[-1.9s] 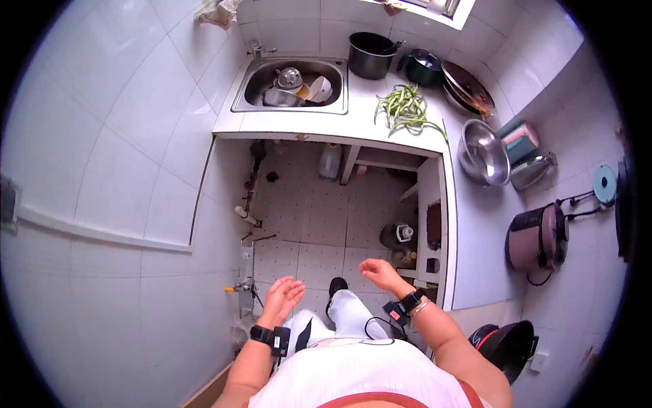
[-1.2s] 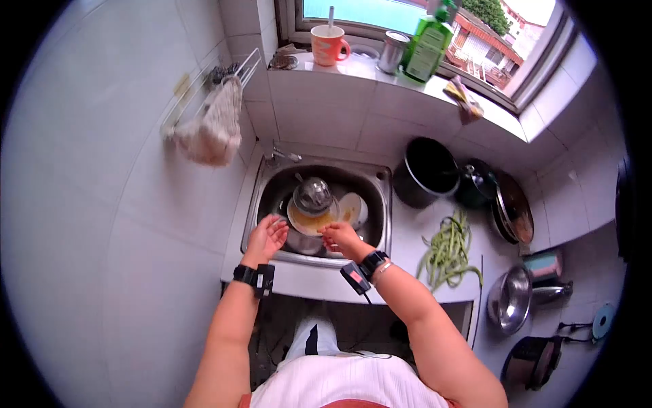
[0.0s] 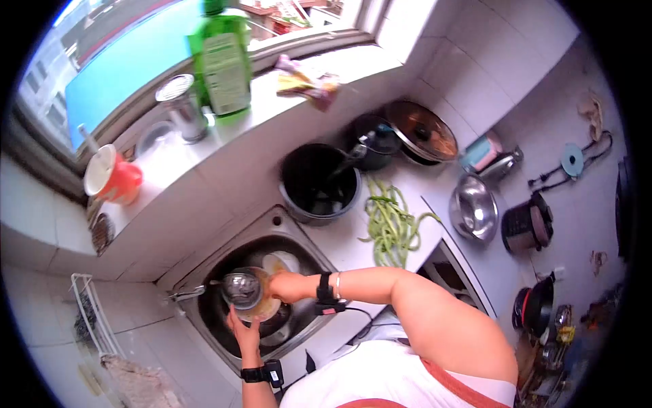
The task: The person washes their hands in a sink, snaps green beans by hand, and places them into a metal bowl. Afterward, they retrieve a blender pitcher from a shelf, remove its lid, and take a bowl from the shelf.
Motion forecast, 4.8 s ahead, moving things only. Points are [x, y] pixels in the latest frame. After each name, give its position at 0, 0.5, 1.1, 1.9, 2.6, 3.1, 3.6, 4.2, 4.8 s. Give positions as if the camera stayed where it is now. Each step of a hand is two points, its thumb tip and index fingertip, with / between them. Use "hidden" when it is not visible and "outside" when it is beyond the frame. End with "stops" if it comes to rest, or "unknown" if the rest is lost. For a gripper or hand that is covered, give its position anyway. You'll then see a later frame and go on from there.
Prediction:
curved green bean: [427, 215] [433, 213] [429, 218] [427, 206] [429, 203] [430, 204] [409, 241] [409, 236] [427, 244]
left hand: [257, 319]/[236, 305] [363, 265]/[357, 258] [434, 221]/[434, 214] [432, 215]/[436, 221] [433, 219]/[437, 225] [438, 215]/[441, 221] [400, 210]/[405, 212] [398, 224]/[404, 226] [438, 221]/[437, 225]
right hand: [280, 301]/[270, 301] [427, 217]/[423, 205] [462, 209]/[459, 205] [461, 207]/[457, 211] [465, 199]/[465, 205] [463, 200]/[461, 201] [443, 238]/[439, 242] [444, 230]/[443, 236] [442, 247]/[440, 251]

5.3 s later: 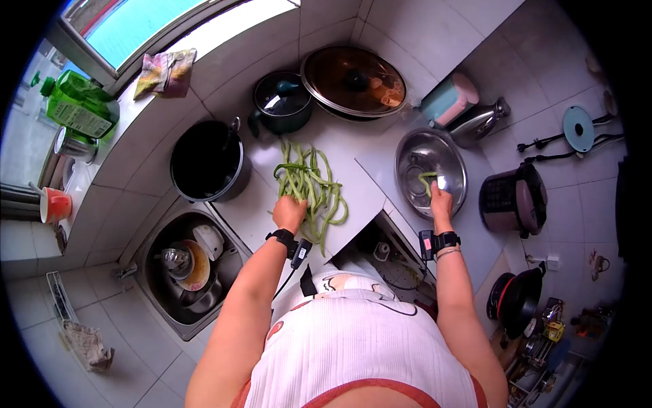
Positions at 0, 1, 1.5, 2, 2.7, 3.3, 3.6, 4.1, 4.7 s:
curved green bean: [425, 181] [420, 167] stops
long pale green bean: [296, 194] [328, 197] [332, 177] [385, 169] [444, 169] [441, 165] [436, 163] [434, 163] [447, 169]
left hand: [306, 200]/[296, 208] [326, 233]/[325, 238] [335, 215]/[332, 219] [384, 199]/[382, 202] [439, 185]/[439, 190] [439, 180]/[434, 187] [435, 180]/[435, 188] [431, 176]/[426, 183] [439, 182]/[435, 183]
right hand: [430, 187]/[429, 196] [326, 217]/[329, 225] [336, 209]/[338, 213] [392, 197]/[391, 199] [446, 187]/[443, 188] [442, 184]/[439, 183] stops

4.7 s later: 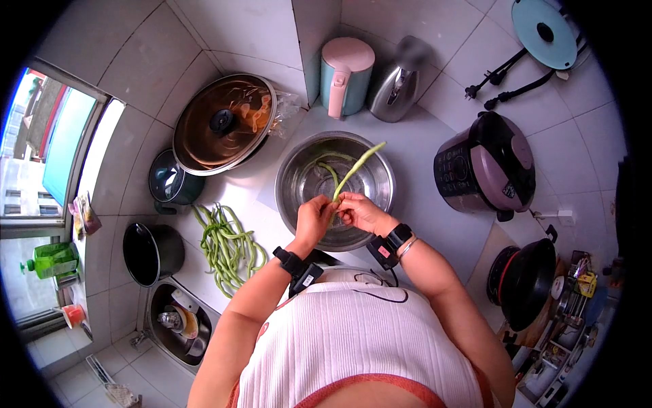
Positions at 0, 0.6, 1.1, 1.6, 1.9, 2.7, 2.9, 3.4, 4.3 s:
long pale green bean: [343, 182] [320, 178] [321, 184] [320, 185] [321, 185] [335, 186] [336, 185] [335, 193] [335, 197]
left hand: [333, 204]/[329, 207] [325, 196]/[325, 200] [329, 209]/[328, 209] [328, 212]/[329, 213] [327, 208]/[328, 210] [322, 210]/[327, 203] [325, 200]/[325, 186] [334, 198]/[334, 195] [333, 193]/[330, 188]
right hand: [339, 207]/[338, 202] [335, 209]/[337, 211] [334, 206]/[335, 209] [335, 209]/[338, 211] [335, 204]/[335, 207] [333, 194]/[331, 192] [337, 205]/[340, 201] [341, 180]/[340, 176] [340, 188]/[339, 187]

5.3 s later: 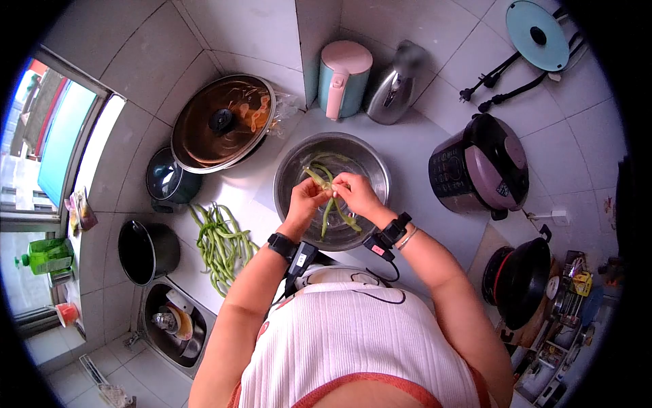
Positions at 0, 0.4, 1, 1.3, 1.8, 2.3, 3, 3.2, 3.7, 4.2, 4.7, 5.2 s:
long pale green bean: [331, 193] [333, 189] [331, 194] [332, 194] [335, 192] [338, 194] [337, 180] [333, 186] [380, 288] [389, 382] outside [397, 406]
left hand: [330, 190]/[330, 186] [326, 181]/[327, 176] [331, 188]/[329, 186] [330, 185]/[331, 186] [329, 184]/[332, 183] [328, 187]/[330, 190] [329, 208]/[336, 202] [329, 219]/[336, 216] [282, 249]/[288, 246] [292, 249]/[299, 243] [342, 288]/[338, 295] [374, 310]/[370, 316]
right hand: [335, 186]/[334, 187] [337, 183]/[338, 181] [336, 184]/[336, 183] [337, 184]/[337, 183] [338, 182]/[337, 187] [341, 185]/[342, 186] [358, 173]/[354, 170] [339, 197]/[332, 193] [419, 248]/[410, 240] [400, 381]/[399, 378] outside [394, 402]/[393, 402]

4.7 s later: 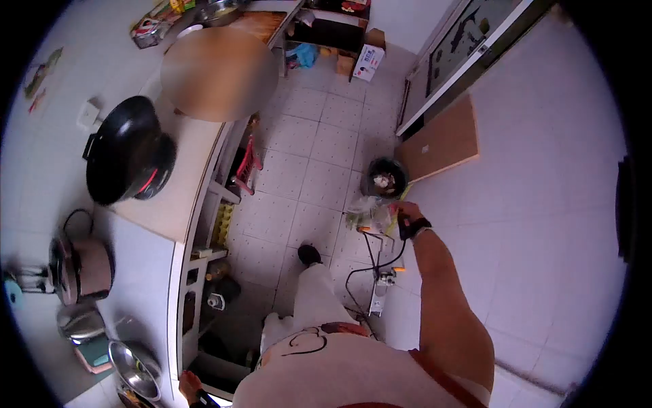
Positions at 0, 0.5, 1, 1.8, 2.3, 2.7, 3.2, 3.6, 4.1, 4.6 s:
stainless steel bowl: [134, 370] [134, 370] [134, 370] [134, 370] [138, 369] [149, 377] [151, 389] [148, 393] stops
long pale green bean: [400, 202] [417, 176] hidden hidden hidden hidden hidden hidden hidden hidden
short green bean: hidden hidden hidden hidden hidden outside outside outside [142, 406] [143, 407]
left hand: [179, 371]/[184, 374] [181, 352]/[186, 356] [187, 321]/[188, 322] [231, 406]/[229, 405] outside outside outside outside outside outside/[148, 406]
right hand: [394, 206]/[394, 210] [410, 184]/[411, 185] [418, 157]/[418, 158] [207, 323]/[203, 324] [144, 359]/[150, 356] [150, 366]/[150, 362] [136, 377]/[135, 374] outside outside/[149, 407] [147, 407]/[147, 406]

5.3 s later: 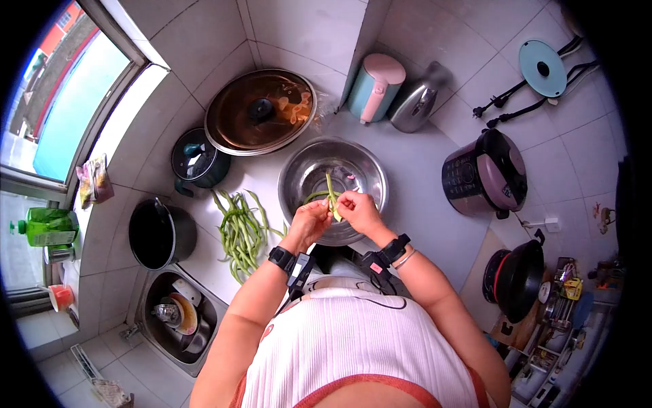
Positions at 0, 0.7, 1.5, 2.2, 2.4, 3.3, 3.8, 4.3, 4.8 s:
short green bean: [332, 198] [333, 193] [336, 192] [331, 192] [333, 189] [346, 188] [410, 199] [401, 202] [401, 202]
long green bean: hidden hidden hidden hidden hidden hidden [257, 205] [286, 213] [309, 214]
left hand: [325, 200]/[330, 202] [335, 200]/[336, 197] [335, 205]/[337, 206] [327, 205]/[331, 206] [328, 202]/[331, 204] [321, 210]/[320, 186] [266, 223]/[258, 223] [277, 239]/[281, 238] [297, 234]/[300, 234]
right hand: [338, 204]/[338, 206] [343, 201]/[344, 200] [338, 203]/[339, 203] [337, 201]/[336, 204] [339, 199]/[337, 201] [352, 194]/[353, 194] [410, 210]/[414, 208] [344, 205]/[338, 186] [336, 198]/[339, 207]

